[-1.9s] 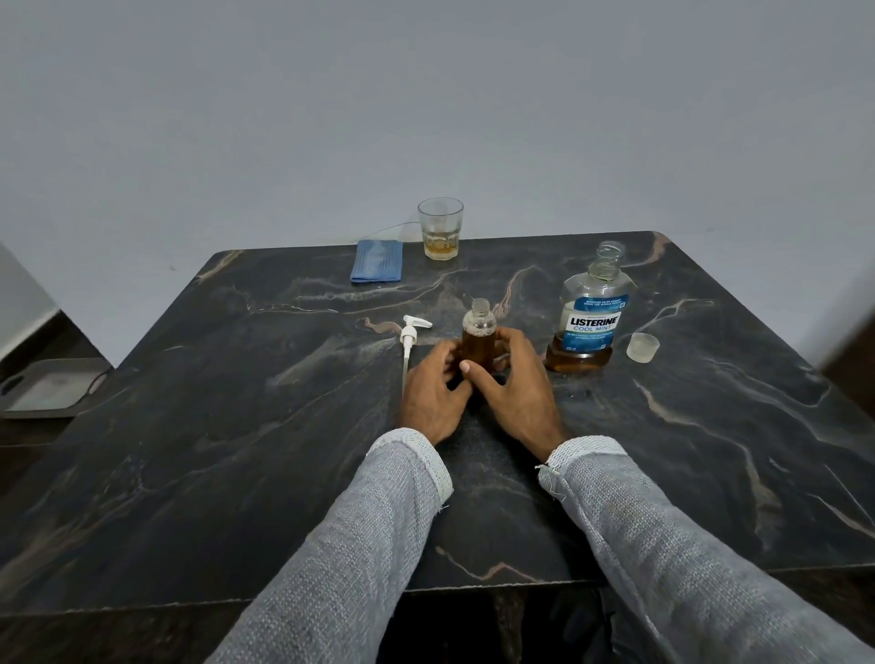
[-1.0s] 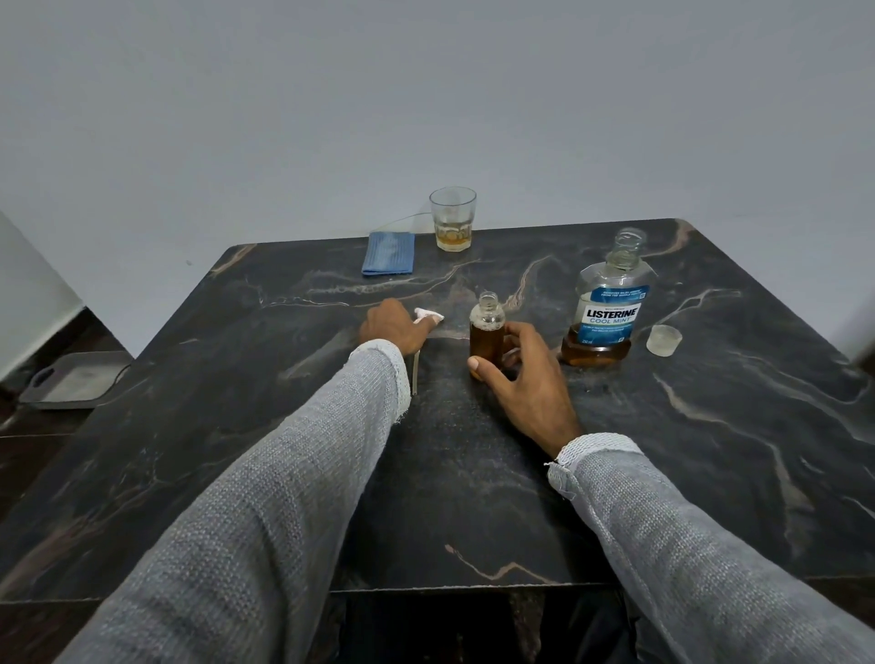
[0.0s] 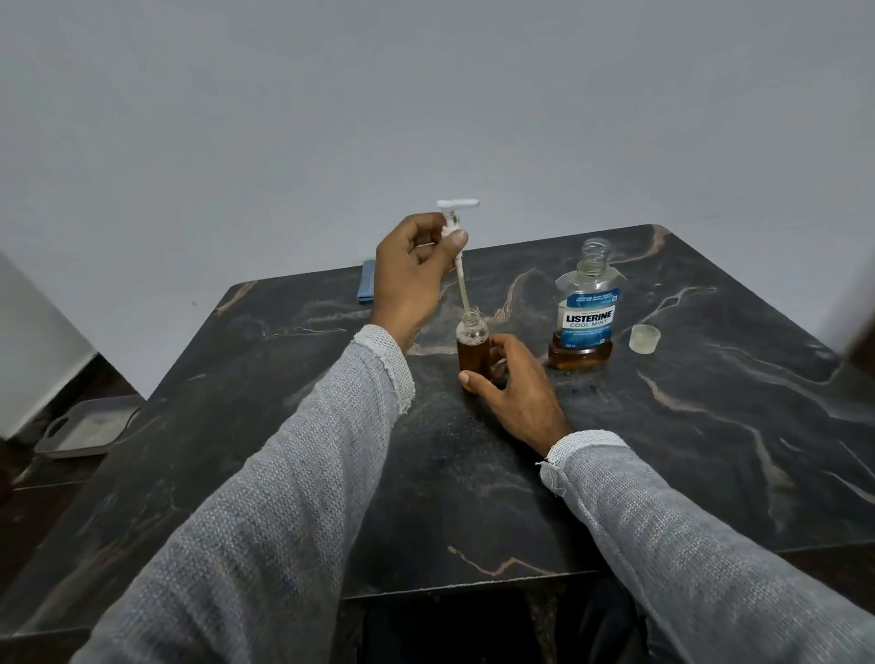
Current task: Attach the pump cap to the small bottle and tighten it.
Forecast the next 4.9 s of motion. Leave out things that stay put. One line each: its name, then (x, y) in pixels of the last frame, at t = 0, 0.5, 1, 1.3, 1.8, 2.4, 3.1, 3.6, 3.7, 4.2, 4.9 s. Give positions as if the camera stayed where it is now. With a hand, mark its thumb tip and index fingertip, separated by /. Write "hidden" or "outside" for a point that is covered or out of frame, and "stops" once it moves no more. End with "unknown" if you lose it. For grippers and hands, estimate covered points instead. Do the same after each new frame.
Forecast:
white pump cap: (453, 223) (470, 302) stops
left hand: (458, 236)/(450, 224) (472, 316)/(471, 296) (482, 311)/(465, 293) (468, 312)/(477, 303) (472, 315)/(474, 300) (483, 318)/(476, 305) (488, 317)/(478, 303) (484, 311)/(486, 310) (482, 313)/(486, 312) stops
right hand: (463, 372)/(485, 338) (461, 372)/(481, 340) (463, 373)/(482, 338) (463, 371)/(483, 336) (463, 370)/(482, 337) (463, 372)/(480, 338) (458, 376)/(476, 345) (459, 376)/(472, 358) stops

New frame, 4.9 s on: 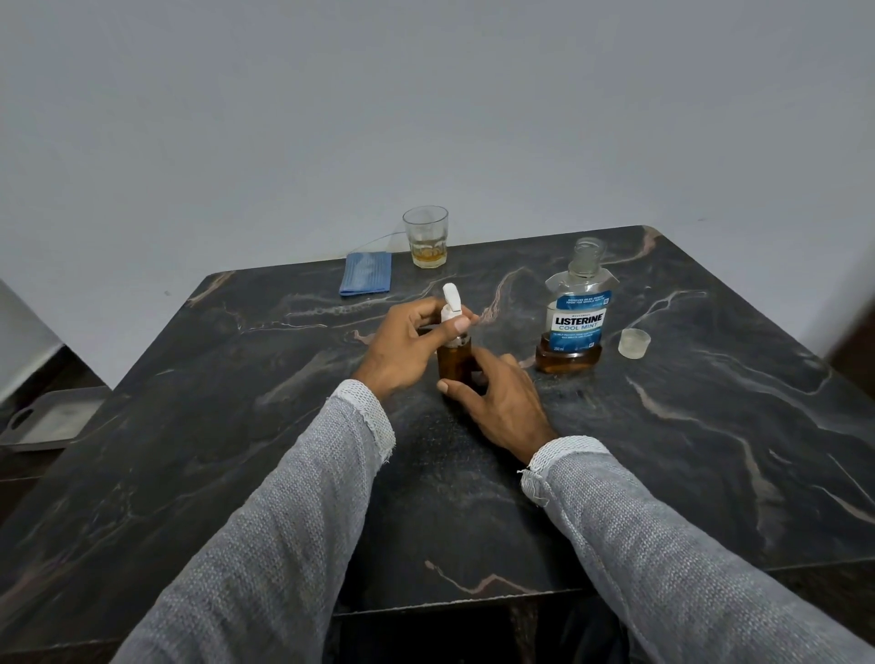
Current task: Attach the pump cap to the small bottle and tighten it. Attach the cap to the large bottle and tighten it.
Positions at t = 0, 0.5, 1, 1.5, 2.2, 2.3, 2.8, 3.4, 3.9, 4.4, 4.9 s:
white pump cap: (453, 304) (444, 306) (420, 304) stops
small clear bottle of amber liquid: (455, 356) (446, 353) (427, 355) stops
translucent screw cap: (633, 344) (633, 344) (633, 344) (633, 344) (632, 342) (631, 342) (657, 281) (591, 241) (594, 252) stops
left hand: (466, 319)/(474, 313) (462, 361)/(453, 328) (444, 370)/(412, 323) (546, 388)/(523, 357) (579, 351)/(560, 333) stops
right hand: (442, 379)/(457, 357) (439, 390)/(463, 344) (460, 375)/(470, 345) (581, 365)/(591, 379) (625, 348)/(631, 338) (622, 346)/(633, 338) (642, 293)/(666, 260) (598, 252)/(563, 224) (569, 269)/(592, 246) (568, 257)/(589, 253) (580, 259)/(576, 251)

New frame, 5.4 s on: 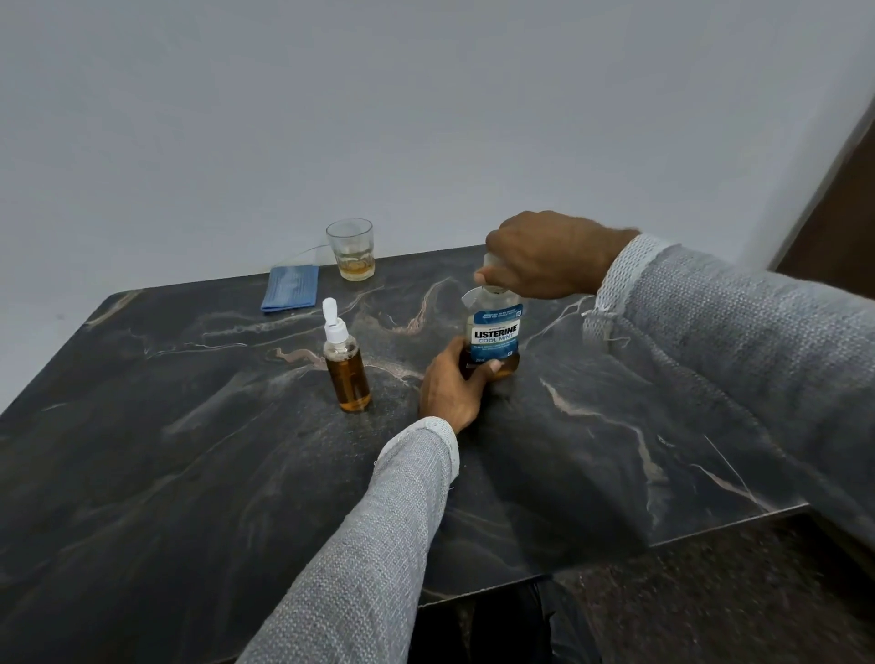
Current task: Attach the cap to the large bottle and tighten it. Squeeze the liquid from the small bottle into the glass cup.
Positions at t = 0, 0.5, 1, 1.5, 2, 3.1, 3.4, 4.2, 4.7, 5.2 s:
large Listerine bottle: (494, 327) (494, 327) (494, 330) (498, 333) (498, 331) (575, 305) (584, 285) stops
translucent screw cap: (494, 264) (494, 264) (491, 269) (497, 268) (504, 267) (587, 250) (596, 233) (604, 228) stops
left hand: (497, 360)/(482, 343) (496, 360)/(479, 340) (497, 361)/(480, 341) (500, 362)/(482, 338) (503, 365)/(483, 344) (491, 382)/(487, 364) (499, 394)/(481, 351) (499, 393)/(481, 347) (499, 393)/(480, 358) (432, 431)/(428, 404)
right hand: (474, 270)/(508, 267) (474, 265)/(508, 257) (473, 274)/(492, 267) (473, 252)/(503, 261) (480, 269)/(503, 259) (551, 337)/(579, 311) (560, 314)/(586, 298) (566, 308)/(594, 294) (568, 328)/(605, 322) (422, 366)/(437, 339)

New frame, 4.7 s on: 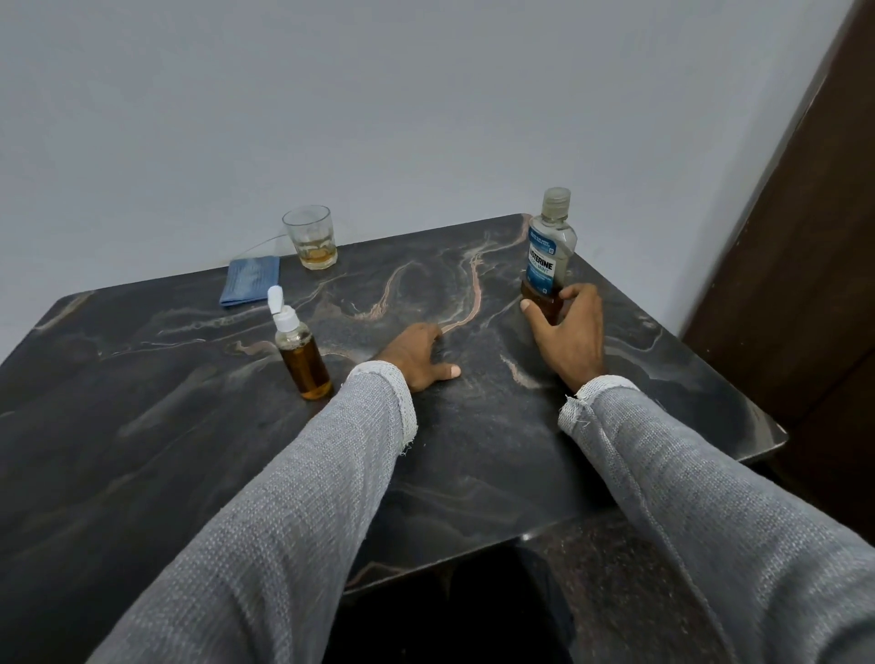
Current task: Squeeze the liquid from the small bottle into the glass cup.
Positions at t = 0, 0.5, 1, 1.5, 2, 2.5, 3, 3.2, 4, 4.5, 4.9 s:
white pump cap: (282, 309) (282, 309) (282, 310) (292, 312) (309, 290) (355, 221) (353, 215) (352, 215) (352, 271) (310, 299) (302, 297)
small clear bottle of amber liquid: (304, 361) (304, 361) (301, 359) (310, 359) (327, 348) (367, 279) (366, 264) (365, 264) (375, 332) (347, 361) (343, 357)
clear glass cup: (312, 237) (312, 237) (312, 237) (312, 237) (312, 237) (312, 237) (312, 234) (312, 236) (310, 327) (301, 329) (299, 327)
left hand: (460, 371)/(442, 339) (390, 413)/(387, 387) (298, 400)/(299, 396) (322, 395)/(302, 363) (310, 387)/(307, 355) (309, 272)/(284, 257) (333, 244)/(293, 227) (334, 245)/(299, 231) (339, 348)/(296, 315) stops
right hand: (525, 303)/(562, 296) (377, 350)/(392, 322) (291, 364)/(293, 307) (287, 370)/(304, 309) (305, 347)/(319, 253) (343, 266)/(357, 196) (345, 254)/(352, 190) (344, 256)/(350, 191) (347, 324)/(349, 242) (304, 327)/(303, 267) (295, 315)/(294, 274)

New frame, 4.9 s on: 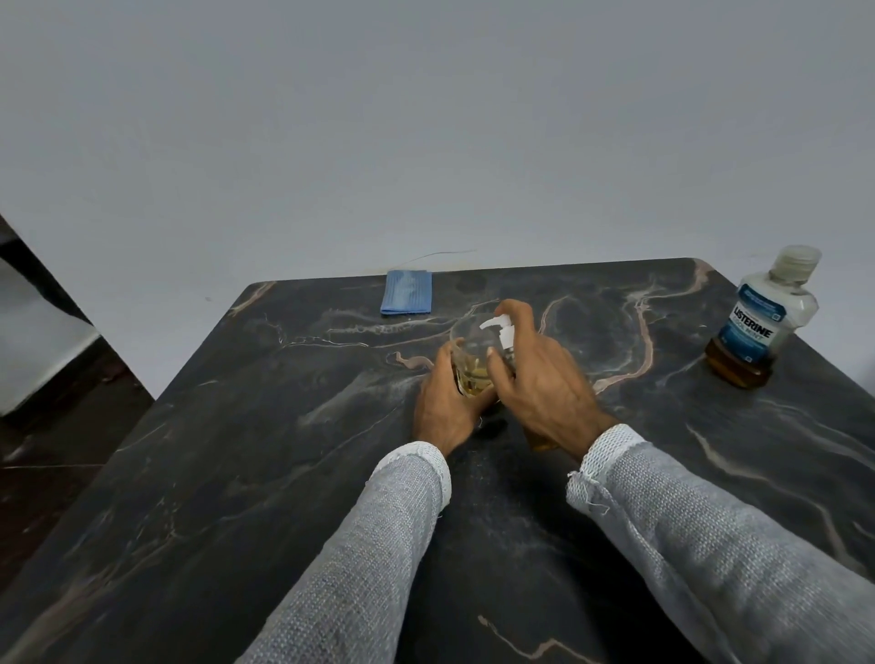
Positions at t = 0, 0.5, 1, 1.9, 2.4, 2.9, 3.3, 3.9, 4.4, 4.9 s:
white pump cap: (505, 331) (536, 319) (525, 306) (572, 335) (586, 338) (585, 333) (567, 297) (535, 235) (526, 219) (524, 217)
small clear bottle of amber liquid: (526, 397) (555, 389) (545, 382) (562, 392) (574, 391) (572, 386) (558, 347) (530, 280) (521, 260) (520, 258)
clear glass cup: (476, 355) (484, 358) (483, 358) (483, 356) (484, 356) (481, 355) (478, 334) (470, 277) (468, 262) (468, 261)
left hand: (512, 385)/(472, 345) (516, 386)/(470, 340) (515, 384)/(471, 339) (513, 385)/(466, 339) (513, 387)/(465, 339) (508, 386)/(463, 342) (499, 361)/(460, 330) (480, 297)/(455, 275) (475, 286)/(452, 271) (471, 284)/(451, 272)
right hand: (487, 346)/(496, 306) (519, 334)/(528, 301) (512, 320)/(520, 291) (525, 368)/(575, 300) (557, 396)/(585, 340) (556, 406)/(581, 354) (546, 372)/(563, 328) (518, 302)/(535, 267) (513, 281)/(529, 254) (506, 282)/(525, 272)

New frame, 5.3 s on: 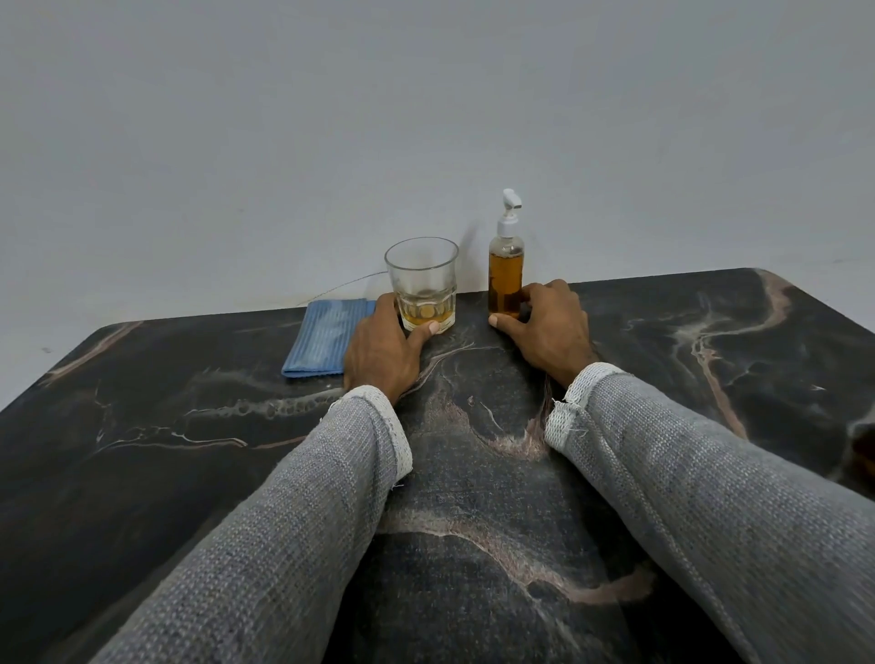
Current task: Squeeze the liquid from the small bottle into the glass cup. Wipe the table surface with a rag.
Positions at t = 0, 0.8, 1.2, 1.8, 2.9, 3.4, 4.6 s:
large Listerine bottle: (864, 456) (864, 456) (864, 456) (864, 456) (864, 456) outside (617, 270)
translucent screw cap: outside outside outside outside outside outside (646, 191)
left hand: (433, 320)/(401, 301) (433, 318)/(405, 297) (433, 318)/(405, 297) (432, 318)/(405, 301) (698, 598)/(612, 486) (697, 624)/(605, 497) (534, 456)/(489, 350)
right hand: (489, 315)/(517, 303) (488, 314)/(517, 301) (488, 315)/(517, 304) (490, 313)/(518, 301) outside outside (609, 312)/(637, 277)

